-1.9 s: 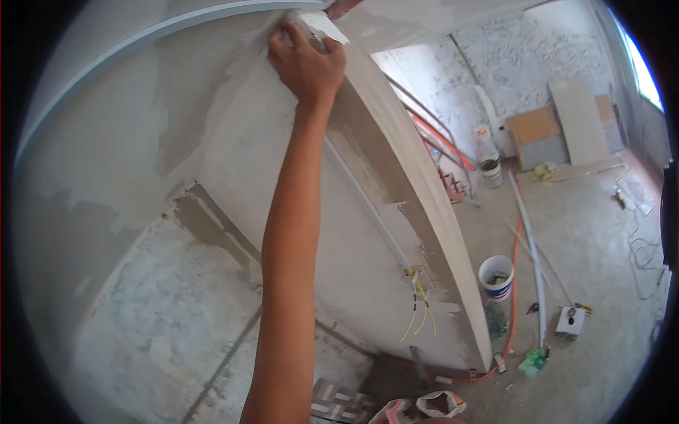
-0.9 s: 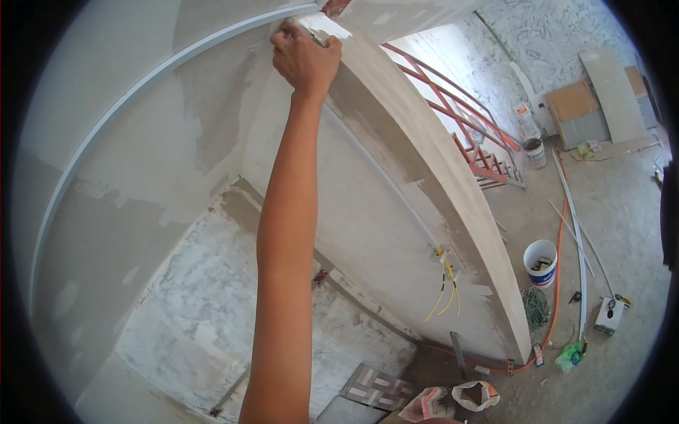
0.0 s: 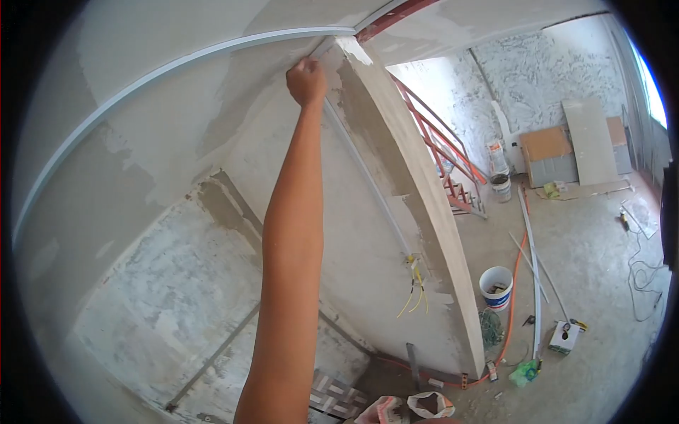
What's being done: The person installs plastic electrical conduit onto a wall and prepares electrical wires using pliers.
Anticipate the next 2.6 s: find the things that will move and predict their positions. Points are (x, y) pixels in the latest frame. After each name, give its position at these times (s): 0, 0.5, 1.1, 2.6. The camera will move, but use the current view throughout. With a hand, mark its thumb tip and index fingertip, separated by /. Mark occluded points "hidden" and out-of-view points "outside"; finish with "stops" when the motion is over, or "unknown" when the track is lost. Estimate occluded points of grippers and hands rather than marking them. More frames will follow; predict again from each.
left hand: (318, 59)/(306, 59) (301, 67)/(300, 65) (339, 77)/(313, 75) outside/(429, 423)
right hand: (408, 414)/(412, 410) (408, 413)/(412, 410) (394, 417)/(398, 413) outside

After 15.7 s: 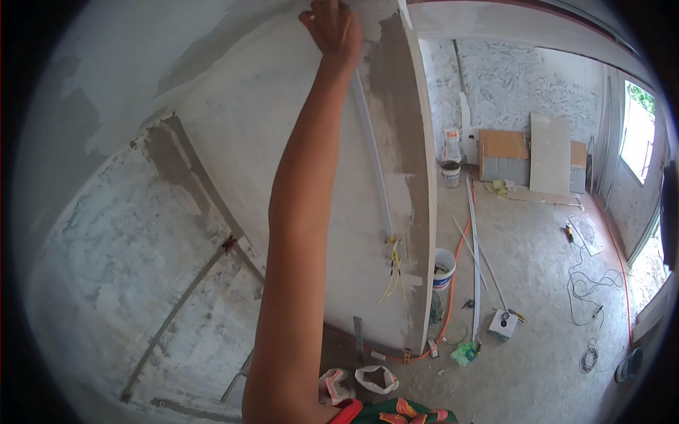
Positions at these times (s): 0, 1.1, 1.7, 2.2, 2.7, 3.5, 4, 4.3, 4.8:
white lidded bucket: hidden (407, 423) (407, 423) (407, 423) (407, 423) outside (449, 400) (473, 377) (475, 381)
short white plastic conduit piece: hidden hidden (478, 423) (497, 422) hidden hidden (559, 370) (560, 352) (529, 345)
dark-handled pliers: hidden hidden outside outside hidden hidden (565, 368) (566, 351) (535, 346)

